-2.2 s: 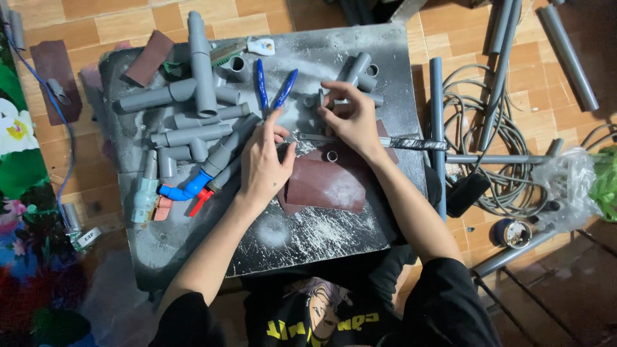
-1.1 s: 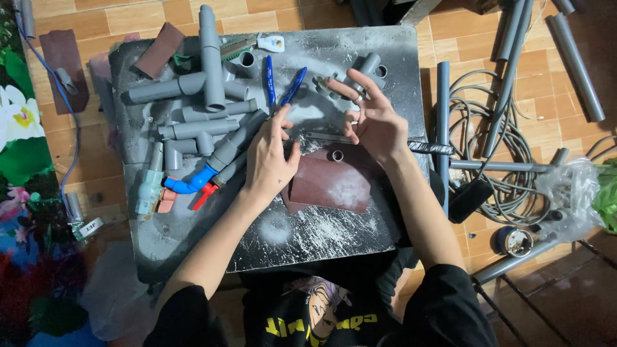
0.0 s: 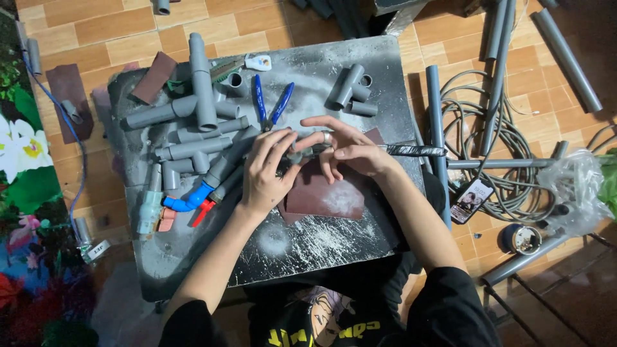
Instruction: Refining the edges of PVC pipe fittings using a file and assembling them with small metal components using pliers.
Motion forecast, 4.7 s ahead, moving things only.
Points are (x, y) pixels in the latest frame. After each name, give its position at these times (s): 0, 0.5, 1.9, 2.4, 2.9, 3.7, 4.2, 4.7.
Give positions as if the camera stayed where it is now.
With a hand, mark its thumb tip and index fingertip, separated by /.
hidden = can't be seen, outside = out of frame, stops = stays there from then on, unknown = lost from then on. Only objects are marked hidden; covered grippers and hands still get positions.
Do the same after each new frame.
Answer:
left hand: (299, 155)/(297, 134) (301, 152)/(293, 135) (292, 151)/(287, 154) (290, 148)/(289, 152) (291, 150)/(290, 154) (291, 149)/(289, 154) (293, 151)/(290, 155) (299, 154)/(294, 155)
right hand: (340, 155)/(303, 122) (331, 159)/(301, 122) (309, 169)/(289, 151) (306, 173)/(285, 152) (309, 173)/(289, 153) (314, 162)/(298, 152) (315, 149)/(307, 146) (313, 151)/(316, 117)

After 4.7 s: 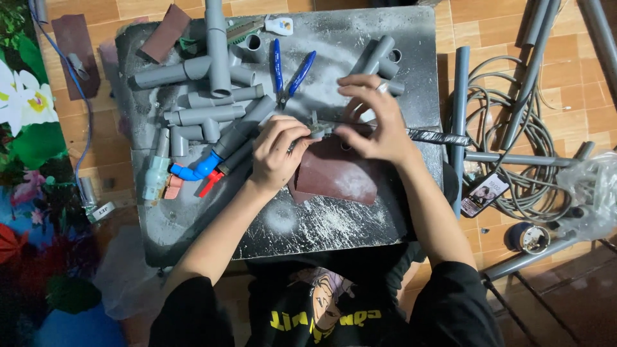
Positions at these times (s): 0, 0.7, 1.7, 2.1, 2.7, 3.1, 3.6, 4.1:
small gray PVC propeller assembly: (319, 128) (324, 129) (314, 125) (316, 126) (319, 125) (318, 124) (334, 103) (342, 101)
left hand: (317, 130)/(312, 131) (322, 134)/(317, 130) (311, 135)/(306, 133) (312, 138)/(309, 136) (315, 137)/(312, 134) (315, 129)/(311, 133) (324, 135)/(310, 117) (313, 129)/(310, 118)
right hand: (332, 128)/(339, 90) (329, 134)/(325, 113) (327, 139)/(320, 128) (330, 138)/(320, 129) (336, 142)/(322, 130) (333, 143)/(318, 131) (345, 113)/(335, 95) (343, 111)/(339, 91)

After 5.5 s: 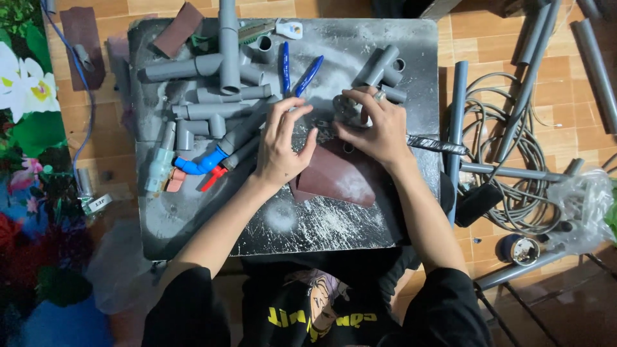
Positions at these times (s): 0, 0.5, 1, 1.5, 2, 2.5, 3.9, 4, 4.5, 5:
small gray PVC propeller assembly: (347, 109) (328, 128) (318, 127) (317, 127) (319, 128) (318, 127) (320, 126) (322, 126) stops
left hand: (315, 126)/(313, 109) (316, 131)/(320, 111) (314, 129)/(313, 111) (315, 131)/(313, 113) (316, 130)/(315, 112) (316, 132)/(316, 113) (322, 137)/(314, 126) (324, 138)/(315, 128) (324, 137)/(322, 133) (324, 136)/(320, 135)
right hand: (328, 124)/(341, 93) (320, 145)/(336, 122) (321, 142)/(327, 119) (323, 144)/(324, 121) (324, 144)/(325, 122) (323, 142)/(323, 123) (320, 139)/(327, 108) (322, 138)/(328, 109) (330, 133)/(327, 114) (330, 134)/(329, 112)

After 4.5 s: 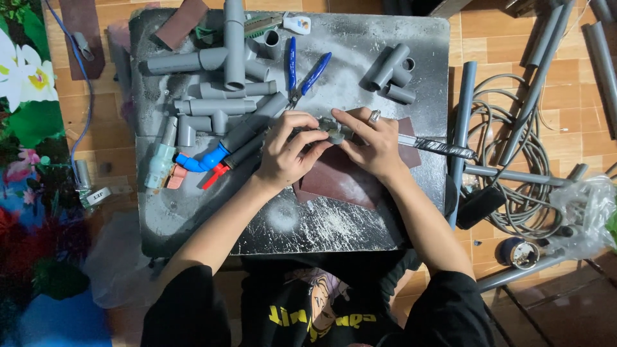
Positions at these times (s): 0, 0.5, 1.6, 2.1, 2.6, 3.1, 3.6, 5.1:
small gray PVC propeller assembly: (332, 130) (332, 130) (341, 125) (348, 126) (346, 124) (350, 124) (346, 124) (371, 104)
left hand: (330, 138)/(329, 134) (331, 138)/(327, 137) (324, 127)/(327, 127) (330, 129)/(332, 128) (331, 123)/(329, 128) (331, 122)/(335, 118) (325, 121)/(329, 115) (331, 129)/(331, 120)
right hand: (337, 135)/(335, 115) (336, 135)/(337, 113) (351, 124)/(353, 99) (355, 127)/(355, 105) (352, 128)/(352, 105) (352, 129)/(352, 106) (351, 129)/(351, 104) (371, 109)/(376, 85)

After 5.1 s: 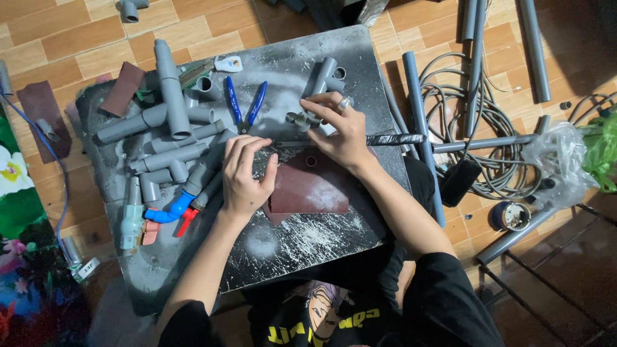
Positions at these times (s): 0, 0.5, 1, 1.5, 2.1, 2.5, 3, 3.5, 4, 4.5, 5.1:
small gray PVC propeller assembly: (304, 120) (303, 119) (298, 123) (295, 127) (295, 129) (292, 131) (293, 136) (296, 135) (295, 134) (280, 152) (279, 153)
left hand: (273, 152)/(270, 143) (279, 154)/(272, 144) (278, 153)/(273, 144) (277, 154)/(273, 143) (278, 154)/(273, 145) (278, 155)/(271, 147) (276, 156)/(270, 149) (278, 156)/(270, 150) (278, 155)/(273, 143) (283, 164)/(276, 156) (282, 164)/(277, 158)
right hand: (307, 124)/(301, 103) (305, 124)/(301, 99) (301, 128)/(299, 104) (300, 129)/(294, 111) (304, 129)/(294, 114) (302, 132)/(292, 120) (300, 134)/(293, 124) (295, 137)/(296, 122) (295, 137)/(292, 113) (286, 159)/(277, 121) (286, 161)/(274, 122)

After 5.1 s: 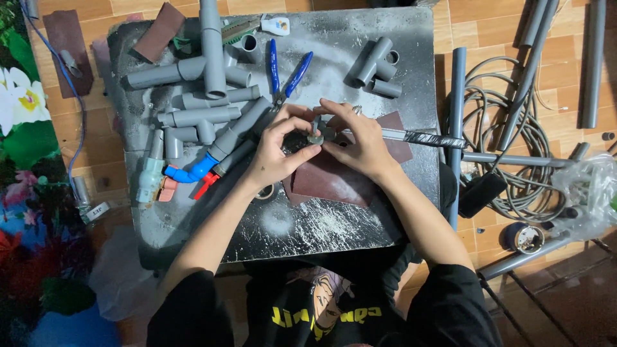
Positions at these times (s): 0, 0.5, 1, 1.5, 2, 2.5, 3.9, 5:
small gray PVC propeller assembly: (318, 132) (320, 126) (316, 127) (318, 128) (329, 129) (327, 129) (333, 134) (314, 122)
left hand: (320, 145)/(315, 137) (314, 137)/(303, 127) (321, 135)/(304, 120) (320, 137)/(306, 120) (324, 139)/(308, 114) (321, 139)/(310, 120) (321, 132)/(314, 135) (286, 110)/(291, 121)
right hand: (321, 142)/(321, 98) (327, 137)/(325, 101) (323, 132)/(316, 118) (326, 133)/(319, 122) (350, 134)/(334, 112) (336, 131)/(331, 118) (330, 140)/(328, 118) (321, 127)/(315, 107)

